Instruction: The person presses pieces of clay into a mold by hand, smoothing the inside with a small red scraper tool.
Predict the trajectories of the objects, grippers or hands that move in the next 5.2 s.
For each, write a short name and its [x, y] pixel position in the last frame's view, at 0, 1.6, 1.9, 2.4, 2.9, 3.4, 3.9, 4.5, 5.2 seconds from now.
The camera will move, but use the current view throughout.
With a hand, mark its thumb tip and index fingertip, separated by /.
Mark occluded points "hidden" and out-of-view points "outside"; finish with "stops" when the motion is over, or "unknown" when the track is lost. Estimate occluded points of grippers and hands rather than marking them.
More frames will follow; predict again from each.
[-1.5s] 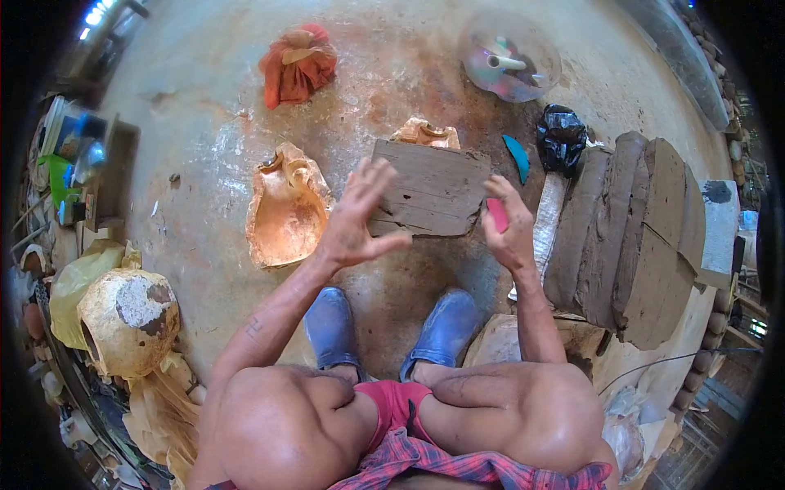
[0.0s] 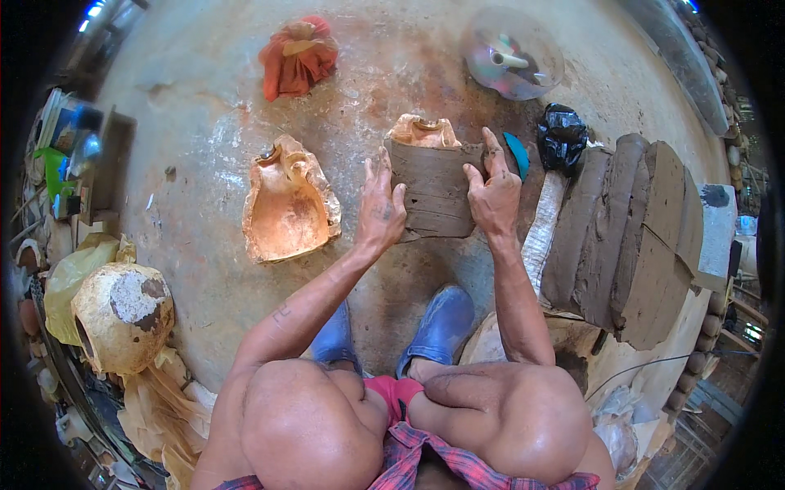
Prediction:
orange-stained plaster mold half: [423, 135] [425, 135] [427, 136] [430, 147] [427, 162] [427, 161] [430, 162] [428, 163] [440, 178]
large gray clay slab: [434, 190] [431, 190] [432, 188] [437, 202] [432, 219] [433, 217] [430, 218] [464, 222] [452, 221]
left hand: [400, 186]/[380, 149] [399, 176]/[384, 143] [401, 185]/[394, 157] [412, 204]/[394, 166] [410, 194]/[400, 176] [410, 191]/[401, 171] [411, 191]/[412, 159] [400, 183]/[389, 168] [395, 193]/[383, 176]
right hand: [471, 171]/[488, 132] [464, 169]/[498, 136] [459, 181]/[489, 145] [461, 190]/[495, 157] [459, 204]/[485, 176] [461, 196]/[489, 166] [455, 204]/[483, 172] [442, 184]/[457, 148] [419, 180]/[421, 142]

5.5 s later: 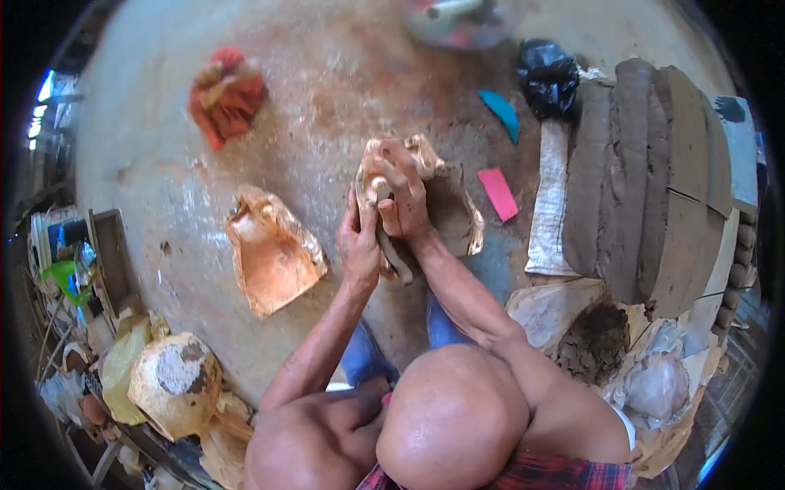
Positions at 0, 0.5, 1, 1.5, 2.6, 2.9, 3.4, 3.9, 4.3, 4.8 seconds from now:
orange-stained plaster mold half: [417, 164] [403, 157] [399, 152] [393, 160] [391, 159] [388, 162] [380, 164] [396, 155] stops
large gray clay slab: [444, 218] [444, 203] [423, 203] [407, 228] [405, 221] [437, 216] [410, 222] [418, 213] stops
small red scraper: [498, 195] [498, 195] [498, 195] [498, 195] [498, 195] [498, 195] [498, 195] [498, 195] [496, 182] [486, 184]
left hand: [366, 197]/[359, 178] [378, 191]/[365, 170] [371, 192]/[358, 171] [360, 203]/[361, 191] [362, 203]/[357, 195] [374, 204]/[370, 193] [371, 205]/[366, 193] [372, 201]/[370, 189] [366, 186]/[362, 169] [385, 198]/[363, 171]
right hand: [386, 191]/[377, 145] [422, 186]/[419, 203] [429, 183]/[431, 203] [422, 188]/[419, 219] [406, 187]/[400, 214] [398, 171]/[375, 128] [383, 153]/[366, 117] [436, 158]/[436, 100] [501, 193]/[515, 175] [494, 191]/[485, 174]

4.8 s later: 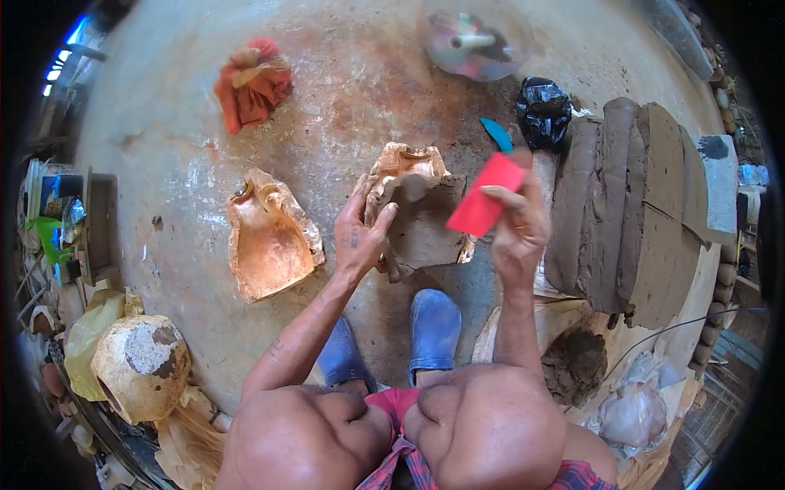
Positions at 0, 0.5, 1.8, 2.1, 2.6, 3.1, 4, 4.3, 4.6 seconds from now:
orange-stained plaster mold half: [408, 167] [402, 161] [407, 165] [409, 165] [409, 166] [385, 205] [423, 242] stops
large gray clay slab: [422, 225] [411, 227] [423, 211] [422, 217] [426, 223] [442, 209] [428, 206] [422, 205] [420, 205]
small red scraper: [486, 195] [419, 190] [404, 228] [403, 252] [488, 235] [513, 156] [467, 193] [456, 192] [453, 190]
small gray clay piece: hidden hidden [380, 197] [369, 189] [358, 196] [383, 245] [385, 181] stops
left hand: [389, 205]/[371, 180] [390, 195]/[383, 180] [372, 197]/[377, 182] [363, 194]/[369, 180] [353, 199]/[356, 191] [377, 249]/[380, 241] [408, 184]/[396, 169] [408, 185]/[394, 179] [407, 185]/[395, 180]
right hand: [491, 203]/[486, 186] [421, 198]/[424, 186] [409, 228]/[403, 224] [409, 250]/[404, 246] [497, 230]/[492, 230] [522, 156]/[516, 156] [473, 195]/[472, 196] [462, 196]/[461, 199] [460, 194]/[458, 200]

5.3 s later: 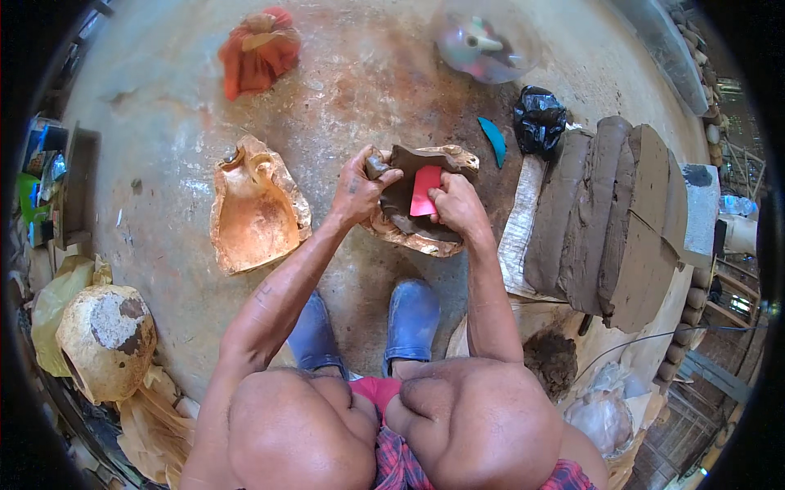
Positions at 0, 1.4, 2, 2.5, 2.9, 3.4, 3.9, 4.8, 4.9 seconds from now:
orange-stained plaster mold half: [405, 233] [441, 196] [441, 196] [441, 196] [441, 196] [412, 184] [380, 143] [388, 142] [395, 144]
large gray clay slab: [405, 196] [444, 201] [444, 201] [444, 201] [444, 201] [437, 198] [370, 182] [378, 184] [382, 187]
small red scraper: [426, 191] [511, 184] stops
small gray clay piece: [377, 165] [337, 161] [367, 131] [384, 198] [493, 217] [468, 304] hidden hidden hidden
left hand: [398, 173]/[386, 167] [277, 135]/[352, 128] [355, 44]/[382, 69] [340, 141]/[366, 129] [397, 152]/[404, 156] [373, 200]/[379, 201] [341, 121]/[343, 128] [346, 122]/[351, 132] [351, 122]/[359, 129]
right hand: [430, 191]/[431, 196] [329, 183]/[352, 116] [367, 142]/[404, 88] [401, 242]/[415, 131] [510, 204]/[487, 211] [458, 304]/[477, 289] [450, 225]/[497, 213] [408, 288]/[449, 271] [406, 300]/[443, 281]

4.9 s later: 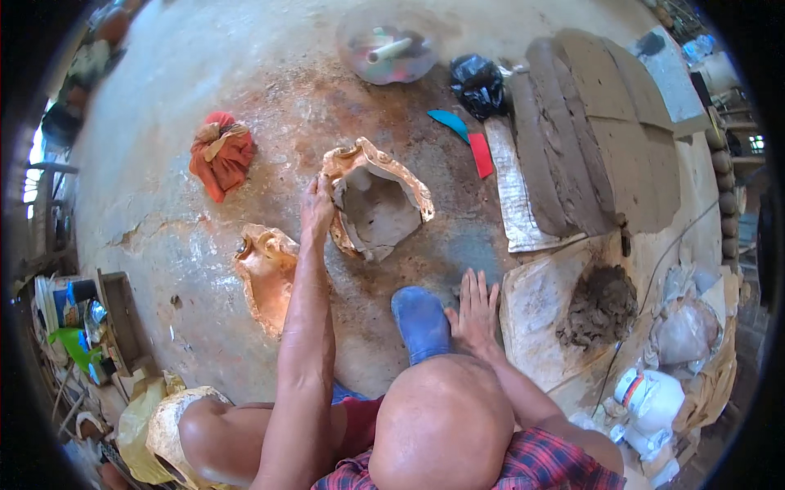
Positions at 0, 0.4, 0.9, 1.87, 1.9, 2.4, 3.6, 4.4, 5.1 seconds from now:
small gray clay piece: hidden hidden [501, 245] [478, 253] [476, 253] hidden hidden [460, 265] [460, 265]
right hand: [443, 299]/[469, 267] [450, 247]/[478, 215] [490, 255]/[502, 233] [483, 261]/[488, 253] [481, 264]/[484, 253] [468, 192]/[503, 168] [437, 229]/[458, 191] [448, 216]/[471, 172] [418, 247]/[435, 205]

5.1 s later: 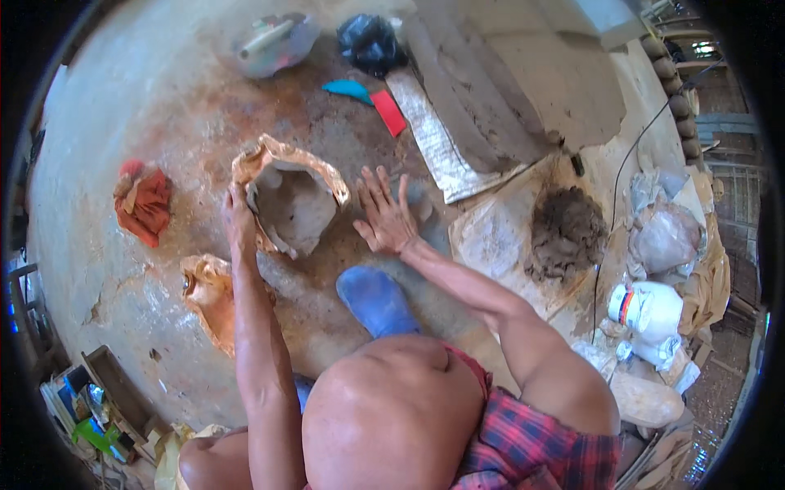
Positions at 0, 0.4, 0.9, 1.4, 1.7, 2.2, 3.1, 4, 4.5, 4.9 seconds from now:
orange-stained plaster mold half: [282, 171] [279, 175] [277, 172] [277, 171] [298, 167] [297, 173] [310, 193] [304, 195] [296, 198] [292, 197]
large gray clay slab: [294, 209] [292, 216] [289, 210] [292, 212] [316, 209] [325, 214] stops
small gray clay piece: [420, 211] [420, 211] [420, 211] [420, 211] [404, 224] [430, 171] [293, 160] [292, 163] [293, 169] [289, 169]
left hand: [231, 188]/[240, 184] [231, 187]/[243, 184] [231, 189]/[240, 186] [233, 188]/[244, 187] [258, 174]/[268, 178] [264, 184]/[269, 186] [282, 171]/[273, 168] [268, 171]/[251, 172] [272, 190]/[284, 189] [275, 192]/[285, 186]
right hand: [348, 230]/[351, 183] [354, 199]/[371, 150] [360, 185]/[378, 130] [375, 194]/[392, 161] [410, 212]/[421, 190] [439, 175]/[448, 168] [303, 150]/[312, 138] [284, 126]/[294, 108] [269, 122]/[276, 77] [265, 136]/[272, 86]

